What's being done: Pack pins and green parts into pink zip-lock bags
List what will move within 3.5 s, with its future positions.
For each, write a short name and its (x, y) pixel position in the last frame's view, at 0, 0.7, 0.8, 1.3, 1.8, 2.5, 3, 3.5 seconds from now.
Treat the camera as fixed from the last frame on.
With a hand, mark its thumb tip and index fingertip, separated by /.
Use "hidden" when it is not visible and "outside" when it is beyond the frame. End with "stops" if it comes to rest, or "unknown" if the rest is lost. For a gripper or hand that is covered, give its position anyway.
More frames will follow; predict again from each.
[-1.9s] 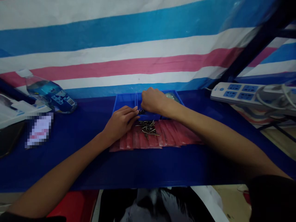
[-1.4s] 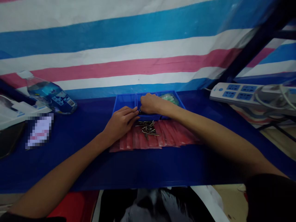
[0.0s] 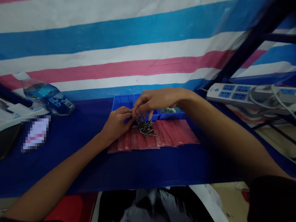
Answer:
left hand: (137, 117)/(139, 116) (138, 118)/(140, 114) (138, 118)/(140, 114) (134, 118)/(137, 114) (136, 119)/(141, 114) (137, 118)/(141, 113) (137, 118)/(139, 108) (137, 118)/(138, 109)
right hand: (138, 112)/(136, 119) (148, 114)/(148, 119) (147, 114)/(147, 119) (149, 117)/(142, 118) (148, 104)/(140, 105) (143, 114)/(145, 115) (141, 115)/(139, 113) (145, 117)/(142, 117)

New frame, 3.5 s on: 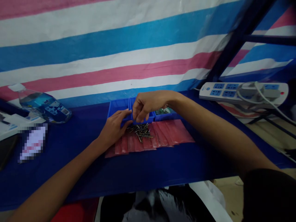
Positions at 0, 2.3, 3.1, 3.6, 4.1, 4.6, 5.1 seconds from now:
bunch of green parts bags: (163, 111) (163, 111) (163, 111) (161, 107) (157, 95) (116, 140) (119, 137)
left hand: (132, 121)/(133, 112) (129, 122)/(136, 117) (128, 122)/(135, 116) (132, 122)/(136, 118) (118, 109)/(122, 107) (108, 103)/(113, 104) (117, 121)/(122, 119)
right hand: (140, 119)/(137, 120) (140, 132)/(140, 135) unknown

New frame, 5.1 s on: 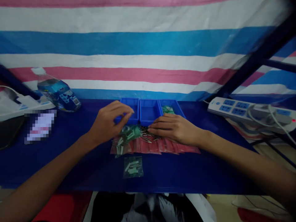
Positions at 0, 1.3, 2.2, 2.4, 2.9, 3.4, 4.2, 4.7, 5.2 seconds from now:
handful of green parts bags: (168, 110) (168, 110) (164, 138) (166, 134) stops
left hand: (130, 119)/(135, 117) (141, 122)/(145, 117) (122, 146)/(132, 140) (135, 137)/(142, 132) (139, 124)/(144, 121) (140, 113)/(143, 113) (140, 113)/(144, 111) (134, 112)/(139, 110) (148, 128)/(154, 122)

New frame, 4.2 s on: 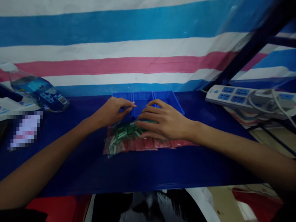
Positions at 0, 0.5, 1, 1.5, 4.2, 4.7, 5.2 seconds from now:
small bag of green parts: hidden hidden hidden hidden (155, 124) (157, 137) (149, 110)
left hand: (132, 109)/(137, 106) (124, 108)/(130, 105) (140, 125)/(146, 118) (141, 141)/(144, 133) unknown
right hand: (143, 133)/(139, 125) (170, 113)/(159, 108) (152, 129)/(144, 123) (152, 147)/(135, 142) unknown

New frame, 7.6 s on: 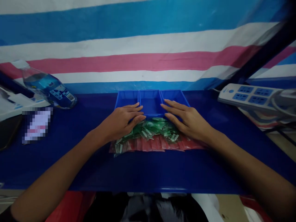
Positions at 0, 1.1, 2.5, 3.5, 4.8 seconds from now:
small bag of green parts: hidden (159, 121) (159, 124) (169, 104) hidden
left hand: (144, 119)/(147, 114) outside/(172, 198) (147, 127)/(161, 123) (133, 108)/(133, 109) (141, 125)/(150, 117)
right hand: (167, 116)/(161, 105) (165, 119)/(161, 117) (169, 123)/(167, 110) (173, 99)/(169, 97) (173, 124)/(164, 112)

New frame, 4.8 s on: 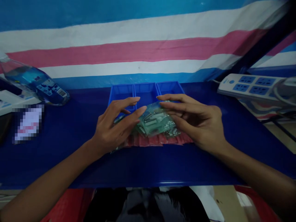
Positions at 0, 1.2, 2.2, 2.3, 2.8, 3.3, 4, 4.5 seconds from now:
small bag of green parts: hidden hidden hidden hidden (154, 122) (154, 122) (154, 118) (148, 117)
left hand: (137, 120)/(146, 112) (138, 124)/(150, 121) (133, 117)/(138, 102) (133, 118)/(138, 104) (125, 108)/(132, 105) (137, 119)/(141, 109) (143, 126)/(155, 121) (139, 116)/(136, 105)
right hand: (171, 118)/(161, 105) (164, 120)/(159, 106) (173, 97)/(169, 96) (172, 99)/(167, 98) (164, 110)/(157, 101) (164, 112)/(156, 109) (164, 115)/(162, 110) (164, 126)/(158, 120)

